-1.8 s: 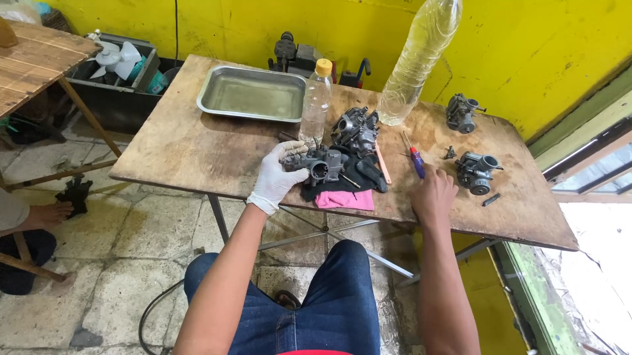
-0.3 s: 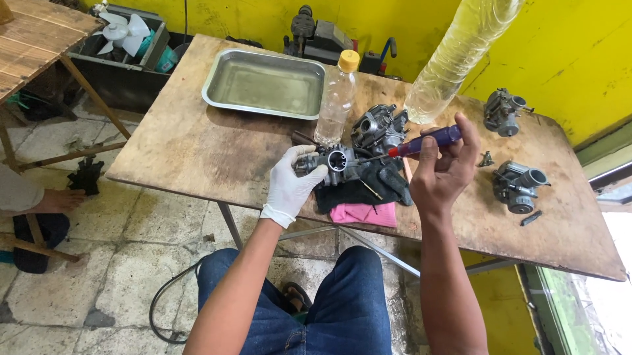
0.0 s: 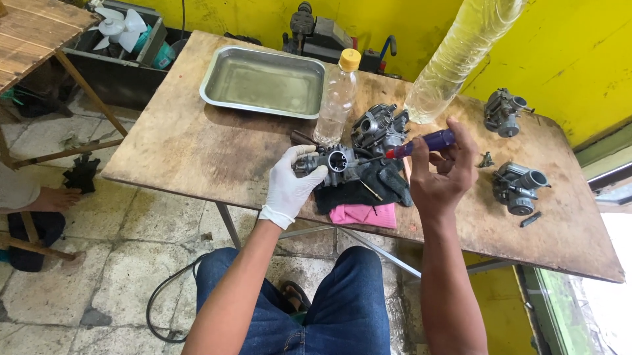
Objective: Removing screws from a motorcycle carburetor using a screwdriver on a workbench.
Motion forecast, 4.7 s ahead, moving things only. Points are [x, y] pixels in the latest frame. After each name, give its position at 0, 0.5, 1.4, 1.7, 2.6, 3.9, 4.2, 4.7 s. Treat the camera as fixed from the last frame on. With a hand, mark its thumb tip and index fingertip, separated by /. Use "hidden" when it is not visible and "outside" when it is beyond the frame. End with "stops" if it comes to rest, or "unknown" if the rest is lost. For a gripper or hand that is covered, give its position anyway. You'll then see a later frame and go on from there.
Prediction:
purple and red handled screwdriver: [413, 147] [404, 145] [388, 139] [384, 132] [388, 125] [388, 136] [363, 120] [373, 130]
left hand: [327, 168]/[314, 147] [328, 171]/[315, 148] [330, 197]/[319, 156] [322, 192]/[315, 156] [305, 205]/[305, 132] [339, 186]/[344, 157] stops
right hand: [421, 141]/[454, 122] [410, 138]/[440, 115] [389, 132]/[411, 105] [384, 125]/[406, 95] [387, 118]/[413, 88] [404, 119]/[385, 147] [372, 117]/[380, 102] [374, 122]/[390, 105]

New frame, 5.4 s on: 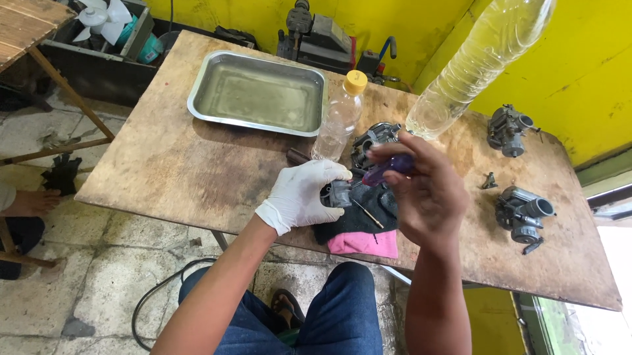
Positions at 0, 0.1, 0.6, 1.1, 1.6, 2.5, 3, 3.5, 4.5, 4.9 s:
purple and red handled screwdriver: [380, 174] [381, 173] [380, 170] [382, 172] [382, 171] [366, 192] stops
right hand: [386, 172]/[403, 135] [390, 167]/[396, 145] [390, 163]/[403, 139] [380, 169]/[405, 144] [393, 171]/[407, 139] [352, 189]/[356, 185] [355, 192]/[357, 189] [354, 195]/[354, 189] [352, 192]/[355, 188] [350, 191]/[348, 186]

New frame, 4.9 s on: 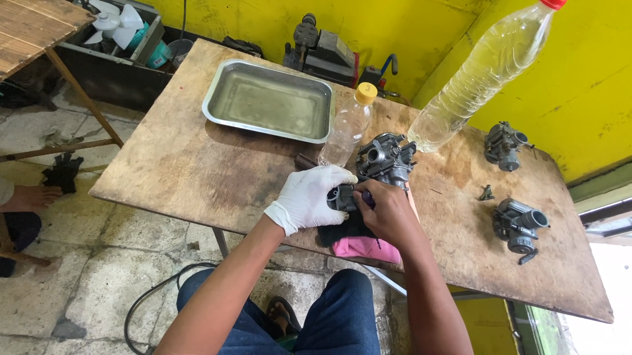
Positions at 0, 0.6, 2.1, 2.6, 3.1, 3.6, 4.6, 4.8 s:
purple and red handled screwdriver: [368, 197] [369, 197] [372, 196] [371, 198] [377, 195] [403, 191] [429, 194] [436, 195]
right hand: [357, 196]/[354, 192] [357, 198]/[353, 190] [358, 200]/[358, 194] [360, 199]/[354, 192] [363, 197]/[357, 189] [383, 188]/[379, 183] [413, 192]/[411, 191] [425, 195]/[427, 198]

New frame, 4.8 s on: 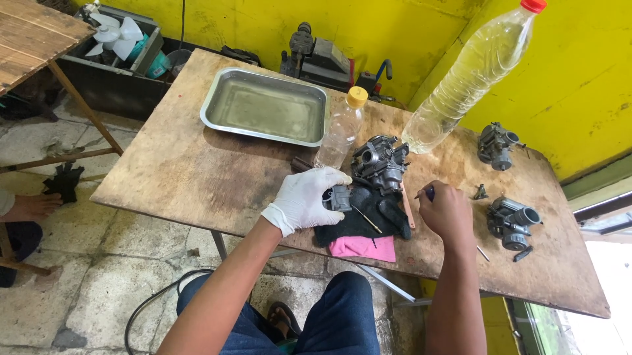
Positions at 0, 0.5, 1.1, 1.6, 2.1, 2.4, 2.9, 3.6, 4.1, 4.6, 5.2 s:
small grey carburetor body: [338, 198] [337, 197] [337, 198] [337, 198] [336, 198] [333, 195] [322, 192] [324, 191] [337, 196] stops
purple and red handled screwdriver: [431, 194] [427, 196] [459, 202] [438, 225] [428, 226] [428, 225] [427, 227] [423, 222] [420, 211] [419, 203] [418, 205]
left hand: [340, 220]/[346, 185] [340, 220]/[346, 184] [339, 221]/[347, 185] [339, 221]/[346, 185] [340, 220]/[346, 182] [340, 219]/[346, 181] [335, 213]/[336, 175] [333, 212]/[339, 172] [341, 211]/[351, 176] stops
right hand: [419, 195]/[422, 198] [417, 198]/[418, 197] [466, 197]/[452, 193] [428, 232]/[428, 236] [418, 230]/[416, 230] [417, 229]/[414, 229] [416, 229]/[414, 229] [413, 228]/[411, 226] [411, 224]/[410, 224] stops

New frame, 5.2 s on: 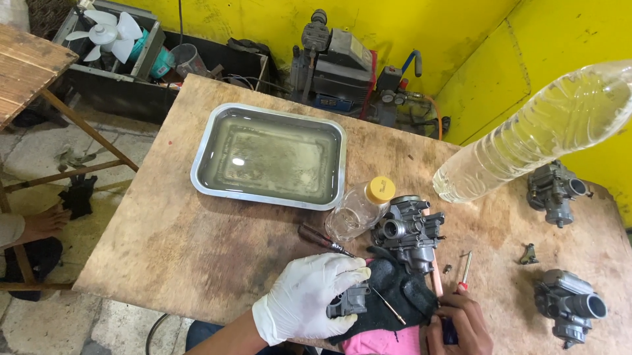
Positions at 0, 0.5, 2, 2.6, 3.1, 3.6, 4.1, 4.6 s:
purple and red handled screwdriver: [452, 318] [453, 322] outside stops
thin brass needle tool: [389, 307] [389, 307] [409, 319] [404, 325] [420, 311] [392, 303] [402, 326] [386, 335]
left hand: [356, 315]/[368, 272] [354, 319]/[368, 276] [353, 325]/[362, 284] [354, 324]/[362, 282] [353, 324]/[363, 281] [354, 323]/[362, 282] [354, 324]/[362, 285] [362, 313]/[364, 274]
right hand: [437, 312]/[435, 316] [438, 314]/[436, 315] [394, 339]/[409, 306] [388, 326]/[382, 322] [392, 310]/[394, 301] [368, 301]/[369, 294] [376, 311]/[378, 312] [372, 316]/[373, 319]

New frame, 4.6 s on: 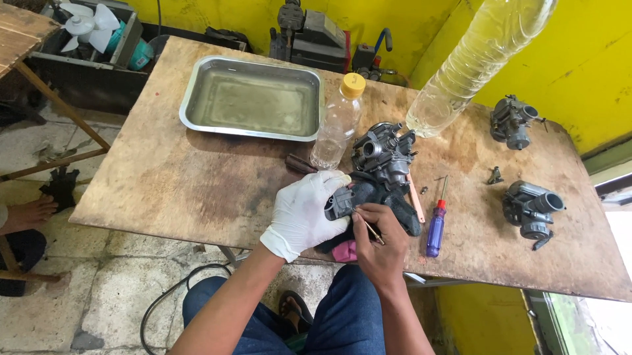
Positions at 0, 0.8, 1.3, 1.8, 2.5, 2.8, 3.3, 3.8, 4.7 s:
thin brass needle tool: [370, 229] [369, 224] [374, 222] [374, 223] [376, 217] [377, 216] [379, 207] [376, 212] hidden
right hand: [356, 212]/[357, 214] [356, 209]/[350, 210] [362, 206]/[360, 209] [363, 206]/[359, 208] [365, 202]/[361, 202] [365, 203]/[361, 201] [365, 202]/[359, 202] [363, 201]/[360, 201] [360, 187]/[353, 192]

